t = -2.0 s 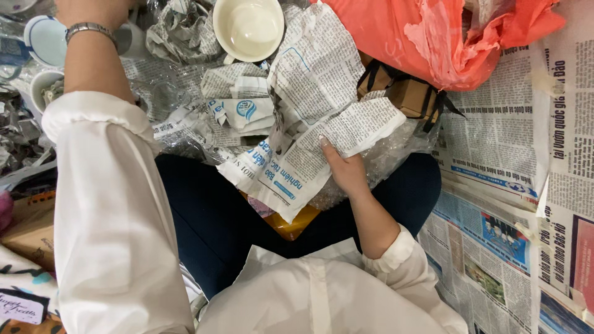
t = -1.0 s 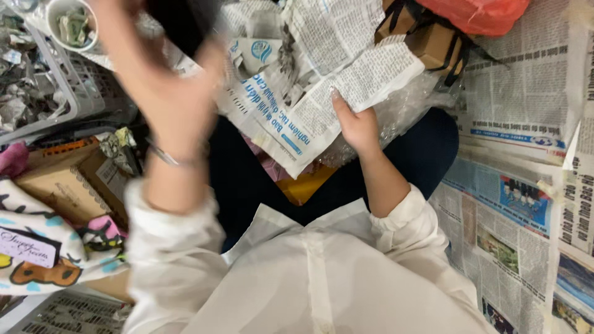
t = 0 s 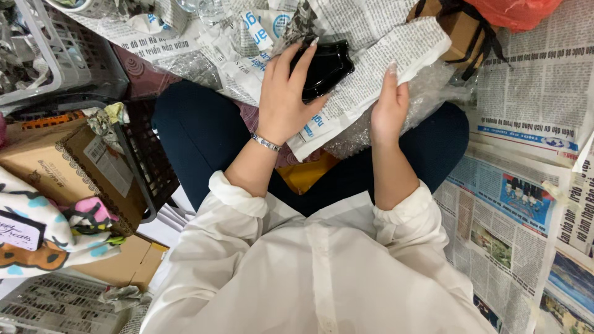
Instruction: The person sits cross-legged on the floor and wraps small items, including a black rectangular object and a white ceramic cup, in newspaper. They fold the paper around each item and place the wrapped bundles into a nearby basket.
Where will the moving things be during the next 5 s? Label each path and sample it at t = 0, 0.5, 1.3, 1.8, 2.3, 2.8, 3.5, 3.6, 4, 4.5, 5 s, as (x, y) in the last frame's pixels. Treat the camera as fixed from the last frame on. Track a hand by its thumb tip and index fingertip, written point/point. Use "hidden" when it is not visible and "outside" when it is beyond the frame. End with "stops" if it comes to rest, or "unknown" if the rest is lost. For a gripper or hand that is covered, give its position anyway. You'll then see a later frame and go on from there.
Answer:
glossy black cup: (324, 68) (331, 55) (334, 46) hidden hidden hidden hidden hidden hidden hidden hidden
torn newspaper sheet with blue headline: (355, 79) (326, 84) (334, 80) (317, 66) (315, 63) (322, 68) (323, 62) (322, 61) (320, 61) (318, 62) (314, 70)
left hand: (324, 96)/(312, 45) (320, 106)/(311, 40) (319, 85)/(325, 59) (316, 94)/(319, 64) (294, 68)/(280, 40) (319, 97)/(326, 72) (330, 106)/(331, 73) (332, 113)/(330, 75) (315, 84)/(322, 67) (313, 79)/(318, 67) (309, 108)/(294, 75)
right hand: (393, 72)/(389, 58) (332, 109)/(334, 82) (389, 49)/(400, 31) (340, 97)/(338, 81) (335, 127)/(332, 80) (362, 109)/(341, 78) (348, 84)/(346, 69) (346, 79)/(348, 63) (342, 76)/(362, 66) (338, 102)/(333, 86) (334, 87)/(326, 76)

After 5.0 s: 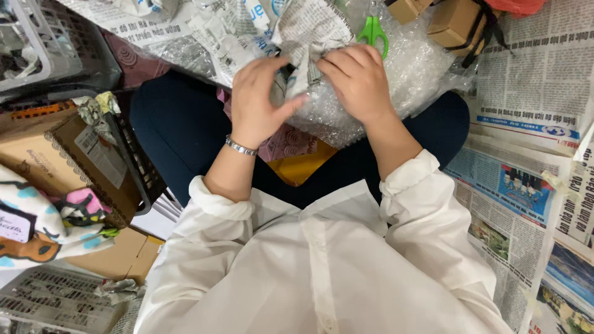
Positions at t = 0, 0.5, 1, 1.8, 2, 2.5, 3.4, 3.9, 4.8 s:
torn newspaper sheet with blue headline: (306, 56) (298, 60) (298, 54) (307, 60) (308, 61) (307, 59) (305, 71) (305, 74) (285, 61)
left hand: (301, 96)/(284, 62) (246, 65)/(243, 60) (291, 76)/(286, 93) (281, 82)/(291, 51) (292, 75)/(292, 50) (305, 89)/(307, 67) (303, 96)/(305, 82) (310, 87)/(299, 72) (308, 89)/(299, 75)
right hand: (328, 74)/(319, 62) (330, 80)/(328, 73) (321, 95)/(316, 85) (317, 95)/(313, 86) (316, 96)/(312, 87) (329, 94)/(326, 86) (332, 105)/(342, 92) (319, 118)/(324, 89) (291, 57)/(279, 31)

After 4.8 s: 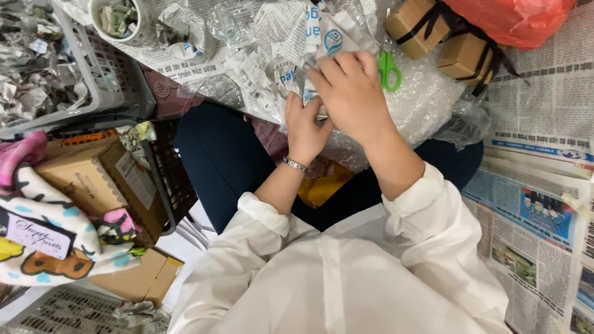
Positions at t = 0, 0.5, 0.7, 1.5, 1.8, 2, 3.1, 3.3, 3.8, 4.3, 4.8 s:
torn newspaper sheet with blue headline: (314, 93) (328, 95) (328, 98) (332, 104) (332, 103) (334, 102) (338, 110) (324, 121) (319, 134) (318, 130) (322, 129)
left hand: (333, 117)/(325, 104) (336, 122)/(326, 108) (336, 128)/(325, 111) (325, 130)/(330, 101) (330, 119)/(330, 100) (331, 116)/(330, 95) (310, 118)/(310, 88) (294, 110)/(309, 92) (298, 119)/(321, 102) (290, 108)/(316, 100) (294, 107)/(313, 106)
right hand: (321, 90)/(311, 68) (342, 121)/(335, 106) (331, 137)/(337, 97) (348, 126)/(335, 110) (346, 127)/(338, 111) (347, 126)/(340, 109) (364, 118)/(353, 104) (348, 125)/(336, 112) (341, 126)/(324, 123) (339, 123)/(326, 117) (344, 122)/(335, 119)

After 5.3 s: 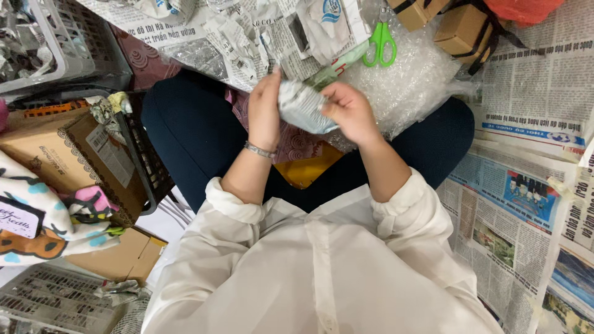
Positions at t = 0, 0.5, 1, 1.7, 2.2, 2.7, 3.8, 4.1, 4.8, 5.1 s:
torn newspaper sheet with blue headline: (304, 106) (304, 108) (300, 99) (307, 105) (322, 103) (332, 97) (318, 102) (333, 90) (333, 113) (331, 107)
left hand: (274, 74)/(284, 86) (275, 73)/(284, 88) (294, 81)/(300, 76) (302, 88)/(306, 79) (309, 97)/(316, 85) (308, 108)/(328, 94) (310, 89)/(312, 76) (332, 127)/(329, 80) (337, 138)/(330, 115) (320, 111)/(315, 105)
right hand: (322, 105)/(320, 98) (320, 108)/(318, 100) (311, 123)/(307, 119) (314, 114)/(311, 80) (317, 104)/(334, 52) (330, 101)/(331, 79) (333, 86)/(330, 74) (351, 73)/(352, 64) (336, 92)/(331, 86) (368, 68)/(329, 80)

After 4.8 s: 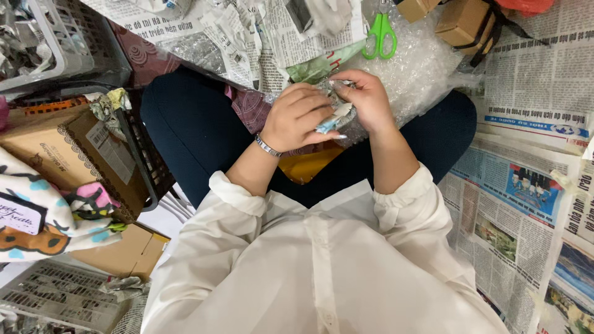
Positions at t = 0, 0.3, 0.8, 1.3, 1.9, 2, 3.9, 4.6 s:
torn newspaper sheet with blue headline: (334, 108) (333, 102) (327, 96) (318, 91) (319, 89) (318, 91) hidden hidden
newspaper sheet with blue logo and photo: (322, 11) (322, 11) (322, 11) (322, 11) (322, 11) (322, 11) (322, 11) (334, 85)
left hand: (339, 134)/(331, 109) (321, 106)/(316, 100) (295, 76)/(300, 99) (282, 69)/(299, 82) (292, 61)/(296, 80) (291, 62)/(297, 80) outside (313, 118)/(308, 74)
right hand: (338, 87)/(332, 80) (370, 61)/(331, 74) (359, 68)/(349, 71) (320, 101)/(336, 59) (318, 105)/(333, 72) (316, 105)/(332, 71) outside (379, 72)/(382, 63)

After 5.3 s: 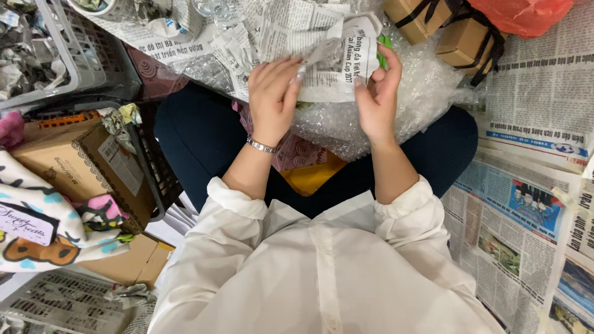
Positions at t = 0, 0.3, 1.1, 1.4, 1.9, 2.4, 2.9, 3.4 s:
newspaper sheet with blue logo and photo: (339, 60) (324, 80) (315, 70) (304, 59) (307, 59) (323, 77) (321, 59) (328, 57)
left hand: (298, 77)/(300, 64) (296, 73)/(284, 50) (312, 95)/(302, 50) (295, 78)/(258, 54) (299, 96)/(296, 49) (298, 81)/(269, 40) (273, 71)/(227, 41) (250, 70)/(239, 51)
right hand: (357, 83)/(380, 47) (351, 92)/(372, 45) (350, 81)/(348, 61) (340, 84)/(344, 58) (349, 81)/(349, 65) (362, 71)/(365, 73) (384, 66)/(382, 71) (417, 72)/(416, 76)

